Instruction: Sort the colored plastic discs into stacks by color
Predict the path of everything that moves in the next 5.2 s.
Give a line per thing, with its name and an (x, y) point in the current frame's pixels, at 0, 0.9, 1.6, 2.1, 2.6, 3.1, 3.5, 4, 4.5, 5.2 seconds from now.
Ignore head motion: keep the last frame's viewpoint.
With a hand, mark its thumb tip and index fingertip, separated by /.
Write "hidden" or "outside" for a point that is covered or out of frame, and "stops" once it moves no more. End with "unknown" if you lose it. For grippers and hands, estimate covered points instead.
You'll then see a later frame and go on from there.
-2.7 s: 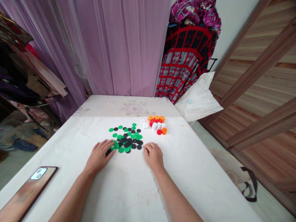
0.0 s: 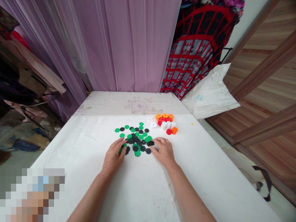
black plastic disc: (151, 143) (155, 141) (157, 140) (158, 139) (158, 139) (158, 139) hidden hidden hidden hidden
black plastic disc: hidden (149, 143) (149, 143) (149, 143) (150, 143) (157, 139) stops
left hand: (124, 147)/(126, 141) (114, 143)/(117, 140) (116, 144)/(118, 141) stops
right hand: (153, 146)/(151, 141) (155, 143)/(155, 141) (157, 141)/(157, 137) (149, 145)/(149, 142) (150, 145)/(150, 143) (159, 140)/(160, 139) (158, 141)/(157, 139) stops

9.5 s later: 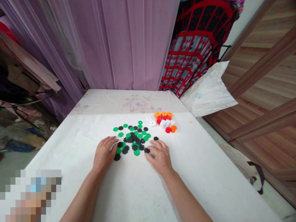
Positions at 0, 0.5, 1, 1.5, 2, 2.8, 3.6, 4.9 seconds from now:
black plastic disc: (147, 150) (148, 150) (156, 138) stops
right hand: (147, 152)/(147, 150) (148, 152)/(147, 150) (157, 140)/(157, 138) (156, 141)/(156, 138) (156, 141)/(156, 138) (156, 140)/(156, 138) (155, 140)/(156, 138) (171, 132)/(173, 129)

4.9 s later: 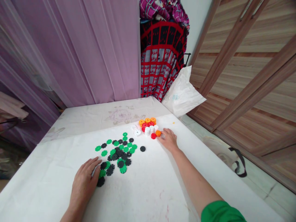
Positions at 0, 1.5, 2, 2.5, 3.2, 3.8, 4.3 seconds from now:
stack of orange discs: (158, 133) (160, 121) (158, 120) stops
right hand: (158, 137)/(159, 133) (159, 124)/(160, 124) (157, 123)/(158, 122) (158, 122)/(158, 120) (164, 126)/(160, 124) (163, 126)/(159, 124) (157, 133)/(159, 125)

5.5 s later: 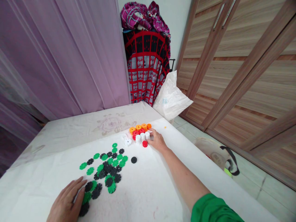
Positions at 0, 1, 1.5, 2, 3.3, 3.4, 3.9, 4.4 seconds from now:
stack of white discs: (148, 136) (148, 135) (150, 134) (153, 130) stops
right hand: (148, 140)/(148, 129) (148, 140)/(148, 131) (150, 138)/(151, 130) (152, 134)/(154, 127) (152, 133)/(154, 126) (152, 134)/(153, 126) (151, 132)/(153, 128) (147, 139)/(147, 136)

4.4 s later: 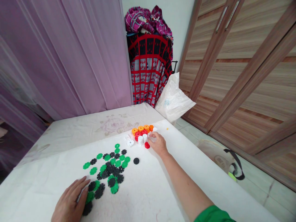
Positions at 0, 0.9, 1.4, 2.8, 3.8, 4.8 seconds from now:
stack of red discs: (147, 145) (147, 144) (148, 144) (142, 149) stops
right hand: (149, 140)/(150, 137) (148, 148)/(148, 140) (148, 147)/(148, 140) (142, 151)/(143, 145) (146, 144)/(148, 138) (150, 141)/(152, 136)

